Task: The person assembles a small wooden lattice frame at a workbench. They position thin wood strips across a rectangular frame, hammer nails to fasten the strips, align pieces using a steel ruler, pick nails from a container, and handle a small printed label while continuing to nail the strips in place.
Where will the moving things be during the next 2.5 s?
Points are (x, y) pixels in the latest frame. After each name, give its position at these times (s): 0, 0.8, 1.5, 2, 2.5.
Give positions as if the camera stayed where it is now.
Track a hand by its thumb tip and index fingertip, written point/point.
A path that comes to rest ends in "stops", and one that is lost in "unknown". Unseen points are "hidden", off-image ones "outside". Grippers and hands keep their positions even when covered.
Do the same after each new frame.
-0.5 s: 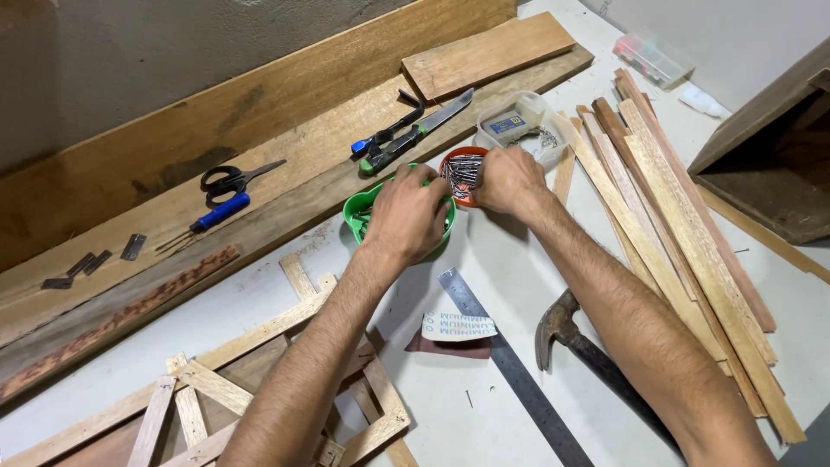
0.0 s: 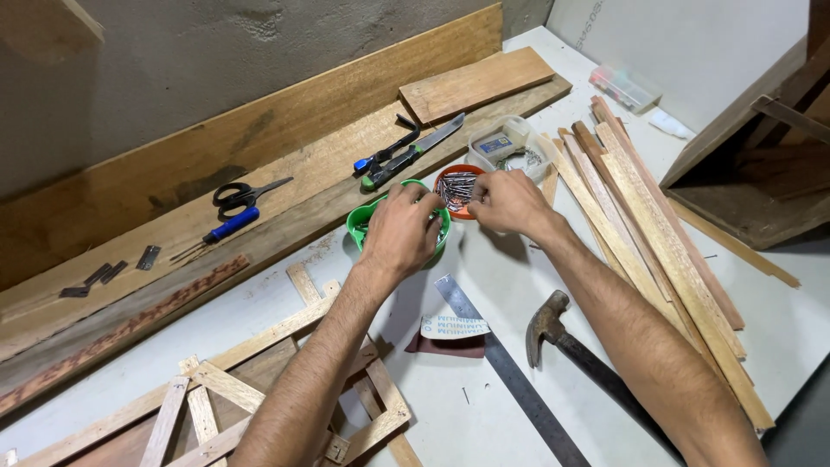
small metal nail: hidden (564, 282) (497, 291) (484, 291) hidden
left hand: (440, 223)/(438, 209) (549, 293)/(550, 284) (494, 297)/(487, 291) (482, 299)/(475, 294) (474, 231)/(466, 225)
right hand: (478, 206)/(482, 203) (563, 278)/(564, 289) (528, 320)/(538, 306) (534, 308)/(538, 306) (503, 226)/(504, 222)

